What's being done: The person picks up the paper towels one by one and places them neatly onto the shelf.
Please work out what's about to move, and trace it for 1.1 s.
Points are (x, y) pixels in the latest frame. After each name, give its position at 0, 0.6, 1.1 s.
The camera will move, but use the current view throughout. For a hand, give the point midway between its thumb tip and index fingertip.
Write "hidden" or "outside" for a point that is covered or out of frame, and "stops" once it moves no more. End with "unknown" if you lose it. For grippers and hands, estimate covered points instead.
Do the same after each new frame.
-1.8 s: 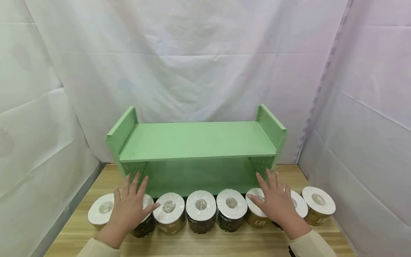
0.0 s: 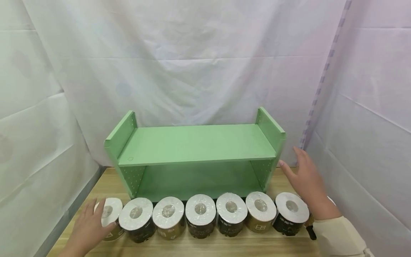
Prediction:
right hand: (290, 154) (294, 136) unknown

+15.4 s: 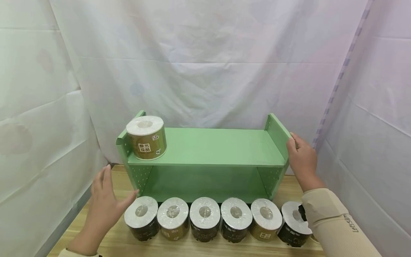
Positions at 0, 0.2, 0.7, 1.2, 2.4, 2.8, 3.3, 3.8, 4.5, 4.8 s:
left hand: (122, 180) (121, 182) (123, 190) (127, 200) (133, 213) (136, 214) stops

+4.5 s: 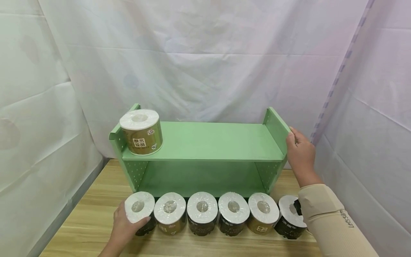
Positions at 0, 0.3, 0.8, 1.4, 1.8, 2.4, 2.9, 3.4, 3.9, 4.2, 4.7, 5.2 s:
black-wrapped paper roll: (141, 213) (141, 212) (140, 212) (140, 213) (137, 212) (133, 208) (132, 204) (133, 202) (136, 197) (139, 195) (143, 192) (152, 189)
left hand: (135, 212) (135, 212) (136, 212) (134, 212) (131, 211) (127, 207) (124, 204) (126, 201) (129, 198) (131, 196) (136, 193) (142, 190)

